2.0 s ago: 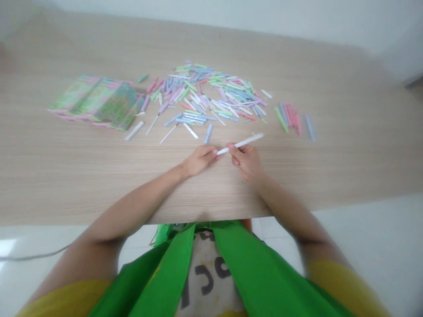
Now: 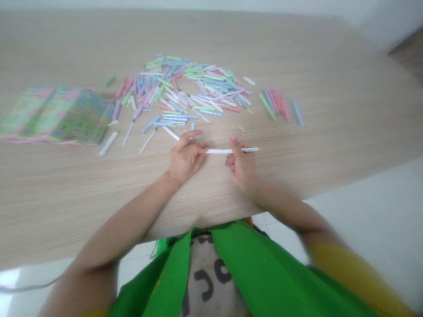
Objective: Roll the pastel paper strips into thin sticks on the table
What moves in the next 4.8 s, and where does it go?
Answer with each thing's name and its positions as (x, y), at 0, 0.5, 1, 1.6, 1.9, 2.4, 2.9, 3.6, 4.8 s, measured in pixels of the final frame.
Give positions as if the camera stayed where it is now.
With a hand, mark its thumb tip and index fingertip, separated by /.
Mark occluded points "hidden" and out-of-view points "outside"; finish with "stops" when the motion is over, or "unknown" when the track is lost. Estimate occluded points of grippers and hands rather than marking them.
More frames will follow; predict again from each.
white pen barrel: (220, 151) (216, 154) (213, 153) (213, 156) (210, 161) (214, 169) (185, 146) (216, 167) (207, 156)
white pen cap: (250, 150) (244, 152) (241, 151) hidden hidden hidden (159, 131) (234, 150) (228, 145)
left hand: (211, 155)/(208, 153) (203, 151)/(204, 162) (203, 144)/(201, 161) (220, 166)/(202, 143) (218, 166)/(211, 160) (225, 175)/(224, 157) (178, 137)/(185, 145) (224, 175)/(218, 172) (214, 160)/(209, 157)
right hand: (234, 130)/(238, 151) (227, 134)/(231, 154) (224, 136)/(230, 155) (223, 130)/(226, 155) (215, 136)/(222, 160) (221, 137)/(211, 158) (201, 162)/(200, 175) (220, 143)/(225, 160) (216, 143)/(220, 149)

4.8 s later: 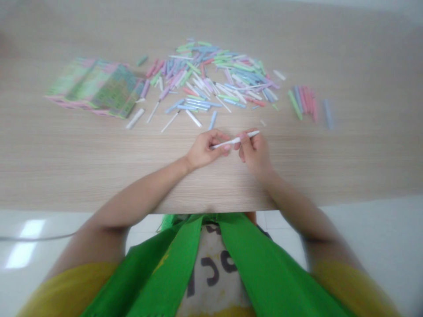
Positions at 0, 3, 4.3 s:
white pen barrel: (226, 144) (223, 163) (222, 163)
white pen cap: (251, 135) (257, 147) (258, 141)
left hand: (233, 148)/(227, 145) (235, 160)/(236, 164) (238, 154)/(238, 160)
right hand: (240, 130)/(241, 138) (237, 141)/(252, 152) (238, 137)/(249, 148)

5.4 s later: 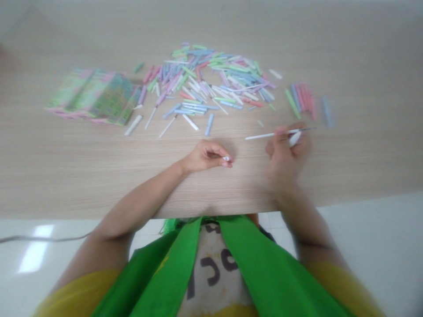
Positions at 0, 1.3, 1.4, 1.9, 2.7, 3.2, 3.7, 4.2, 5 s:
white pen barrel: (226, 159) hidden hidden (214, 113) (219, 122) stops
thin white pen refill: hidden (250, 135) (247, 139) hidden hidden (231, 123) stops
white pen cap: hidden (266, 128) (262, 130) (240, 126) (238, 123) (236, 121) (236, 121) hidden hidden
left hand: (230, 166)/(230, 160) (192, 113)/(193, 119) (192, 108)/(191, 109) (212, 119)/(208, 115) (214, 122)/(212, 124) (199, 116)/(201, 120) (163, 105)/(166, 102) (177, 112)/(182, 112) (172, 109)/(178, 107)

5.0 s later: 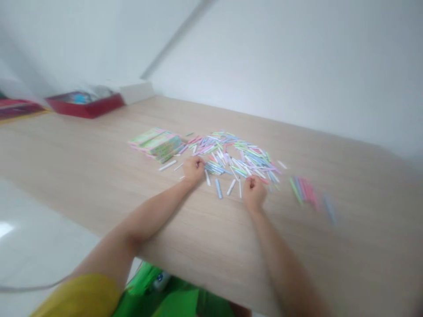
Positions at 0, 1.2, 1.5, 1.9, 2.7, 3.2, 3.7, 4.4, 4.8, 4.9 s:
light blue pen: hidden hidden hidden hidden hidden hidden hidden (230, 168) (235, 181) (245, 192)
left hand: (199, 164)/(204, 165) (205, 166)/(205, 167) (215, 152)/(216, 152) (235, 170)/(239, 170) (228, 159)/(230, 161) (229, 162)/(230, 163) (240, 172)/(243, 172) (230, 175)/(229, 175) (235, 185)/(235, 184) (238, 193)/(238, 193)
right hand: (249, 180)/(246, 180) (247, 180)/(244, 180) (247, 180)/(244, 180) (248, 181)/(245, 180) (248, 181)/(245, 180) (247, 181)/(244, 180) (248, 181)/(245, 181) (244, 183)/(242, 181) (238, 186)/(240, 182) (239, 184)/(242, 183)

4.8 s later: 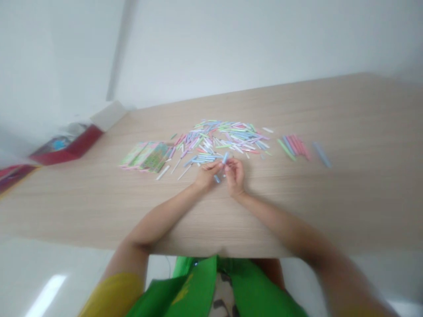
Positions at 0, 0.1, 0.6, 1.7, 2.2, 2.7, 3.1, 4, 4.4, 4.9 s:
light blue pen: (224, 162) (237, 168) (272, 154) (276, 151) (281, 151) (278, 154) (251, 161) (231, 186) (218, 180) (212, 188)
left hand: (225, 165)/(226, 165) (230, 172)/(232, 172) (225, 150)/(227, 151) (227, 151)/(229, 151) (257, 160)/(259, 158) (256, 163)/(258, 164) (233, 153)/(231, 151) (229, 192)/(230, 176) (212, 176)/(217, 176) (212, 190)/(216, 195)
right hand: (228, 165)/(229, 161) (228, 164)/(232, 162) (286, 144)/(278, 148) (292, 148)/(280, 147) (303, 151)/(290, 149) (290, 146)/(283, 149) (262, 155)/(257, 161) (241, 177)/(236, 186) (233, 181)/(228, 187) (278, 157)/(275, 159)

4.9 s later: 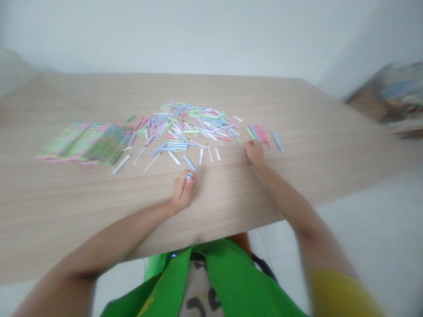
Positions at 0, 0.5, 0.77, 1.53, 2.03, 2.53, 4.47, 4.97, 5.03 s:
light blue pen: (189, 177) (190, 180) (194, 180) (194, 180) (195, 178) (194, 176) (211, 181) (206, 185) (205, 184)
left hand: (190, 178)/(194, 184) (194, 182)/(196, 184) (196, 183)/(199, 184) (200, 183)/(199, 183) (199, 179)/(198, 180) (198, 178)/(199, 176) (212, 185)/(211, 185) (209, 186)/(207, 189) (208, 185)/(206, 189)
right hand: (248, 144)/(245, 146) (229, 145)/(231, 142) (226, 147)/(225, 144) (233, 146)/(230, 143) (234, 147)/(232, 143) (220, 148)/(225, 150) (215, 172)/(213, 176) (209, 183)/(207, 181) (209, 184)/(204, 180)

